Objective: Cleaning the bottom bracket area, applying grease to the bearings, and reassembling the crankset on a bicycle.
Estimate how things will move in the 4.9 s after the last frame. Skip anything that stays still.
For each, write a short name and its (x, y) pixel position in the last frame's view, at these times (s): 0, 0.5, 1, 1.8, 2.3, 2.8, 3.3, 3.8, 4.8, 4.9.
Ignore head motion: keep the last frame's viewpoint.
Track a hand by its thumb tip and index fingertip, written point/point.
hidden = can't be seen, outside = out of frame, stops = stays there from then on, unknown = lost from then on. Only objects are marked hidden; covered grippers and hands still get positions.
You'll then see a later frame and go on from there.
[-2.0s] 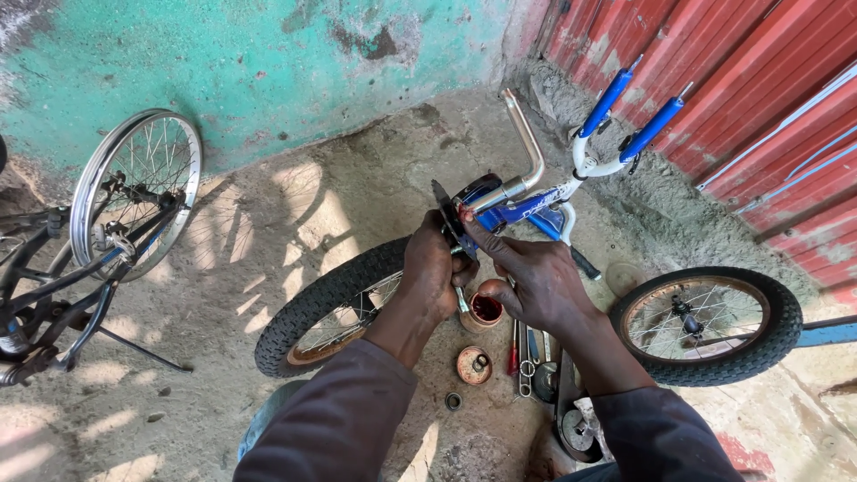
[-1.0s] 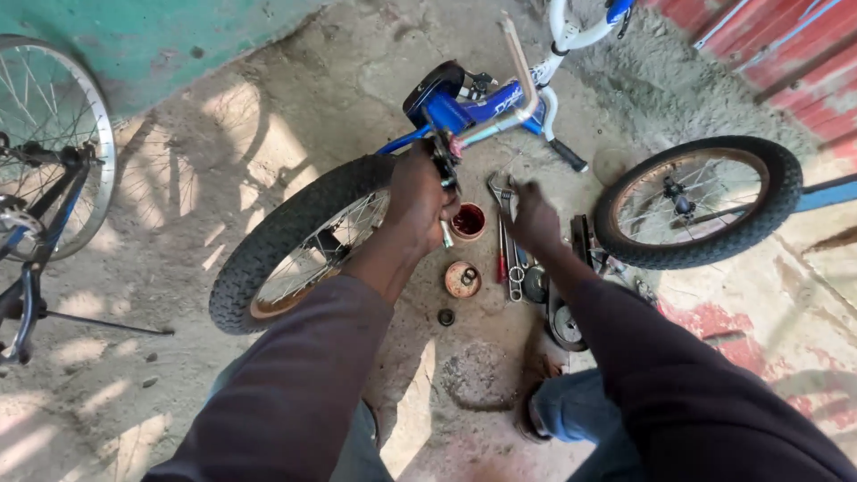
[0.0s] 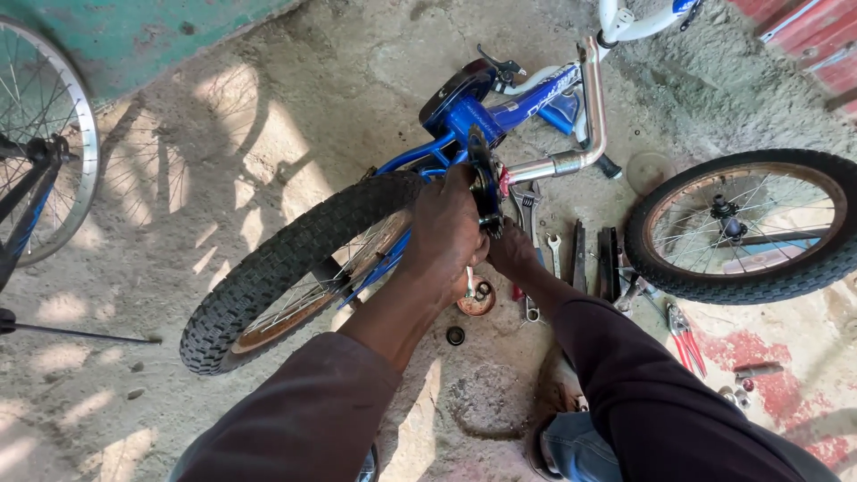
chrome one-piece crank with black chainring: (512, 174) (507, 173) (474, 150) (481, 163) (469, 168) (475, 158) (479, 156) (470, 161) (483, 168) (486, 170)
left hand: (462, 169)/(483, 187) (458, 170)/(480, 188) (426, 151)/(455, 176) (446, 166)/(463, 202) (447, 166)/(466, 206) (454, 163)/(470, 213) (460, 166)/(477, 223) (452, 155)/(469, 220) (440, 154)/(486, 212) (440, 154)/(489, 212)
right hand: (482, 252)/(494, 235) (481, 248)/(496, 223) (537, 200)/(534, 177) (539, 356)/(494, 186) (516, 358)/(486, 197) (572, 354)/(524, 179) (620, 390)/(542, 152) (570, 434)/(493, 195) (578, 389)/(507, 177) (609, 383)/(509, 182)

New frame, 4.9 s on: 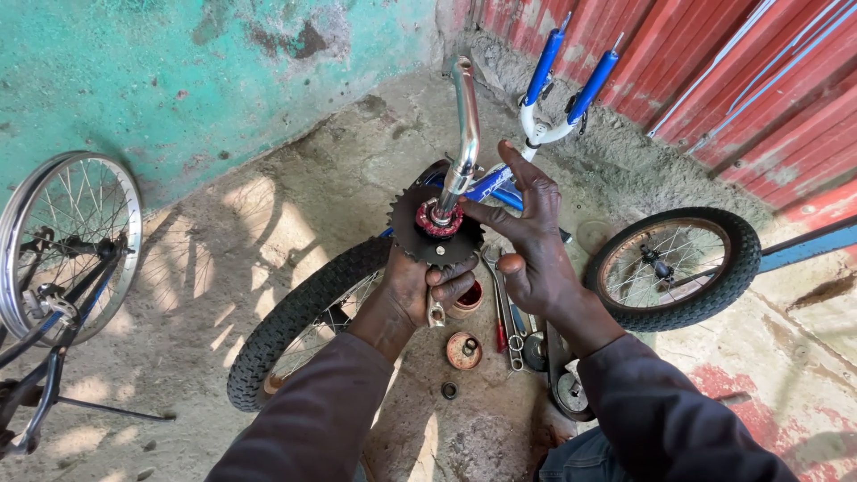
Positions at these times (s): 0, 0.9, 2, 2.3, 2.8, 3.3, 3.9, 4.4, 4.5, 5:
chrome one-piece crank with black chainring: (446, 205) (458, 218) (484, 244) (482, 246) (476, 243) (474, 245) (436, 212) (385, 210) (397, 216) (429, 247)
left hand: (418, 198)/(451, 229) (427, 196)/(455, 237) (444, 230)/(456, 258) (442, 231)/(457, 263) (434, 228)/(448, 265) (434, 232)/(446, 273) (389, 211)/(419, 237) (336, 197)/(366, 206) (334, 196)/(372, 228) (352, 206)/(380, 257)
right hand: (507, 274)/(454, 197) (541, 249)/(453, 201) (454, 307)/(467, 304) (456, 311)/(464, 307) (471, 319)/(486, 307) (479, 323)/(476, 306) (481, 248)/(490, 232) (468, 269)/(453, 212) (450, 283)/(421, 233) (456, 262)/(425, 224)

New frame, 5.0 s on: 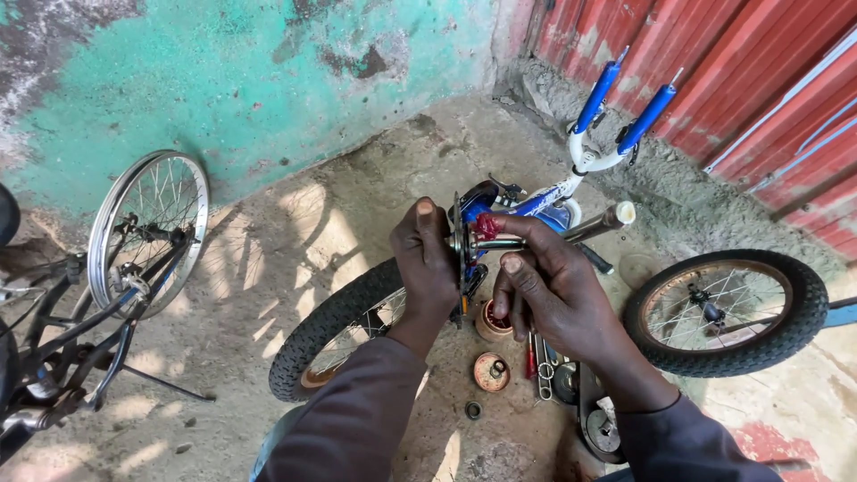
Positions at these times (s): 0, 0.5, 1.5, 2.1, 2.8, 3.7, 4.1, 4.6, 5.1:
chrome one-piece crank with black chainring: (486, 244) (488, 244) (476, 230) (467, 224) (472, 224) (463, 218) (470, 223) (471, 228) (485, 243)
left hand: (418, 200)/(439, 250) (424, 199)/(441, 255) (398, 196)/(427, 246) (398, 196)/(424, 242) (403, 198)/(426, 243) (402, 197)/(430, 233) (409, 199)/(436, 241) (399, 193)/(423, 240) (417, 204)/(425, 242)
right hand: (515, 257)/(487, 220) (513, 249)/(483, 220) (483, 281)/(471, 232) (476, 280)/(460, 239) (474, 281)/(460, 237) (469, 279)/(462, 232) (476, 271)/(478, 210) (493, 261)/(485, 209) (527, 233)/(476, 216)

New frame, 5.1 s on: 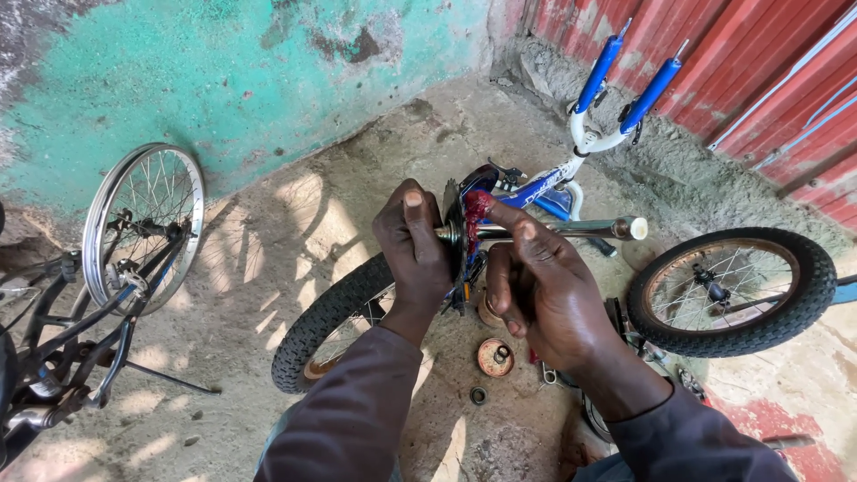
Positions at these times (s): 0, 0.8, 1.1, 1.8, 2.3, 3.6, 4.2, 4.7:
chrome one-piece crank with black chainring: (485, 232) (485, 230) (478, 223) (468, 210) (467, 200) stops
left hand: (413, 192)/(422, 231) (411, 189)/(423, 226) (390, 183)/(420, 230) (385, 186)/(418, 229) (397, 182)/(424, 196) (399, 194)/(437, 212) stops
right hand: (529, 220)/(475, 203) (519, 220)/(479, 209) (516, 225)/(480, 210) (508, 237)/(470, 218) (492, 246)/(463, 211) (487, 245)/(462, 211) (480, 248)/(455, 221) (483, 242)/(463, 208)

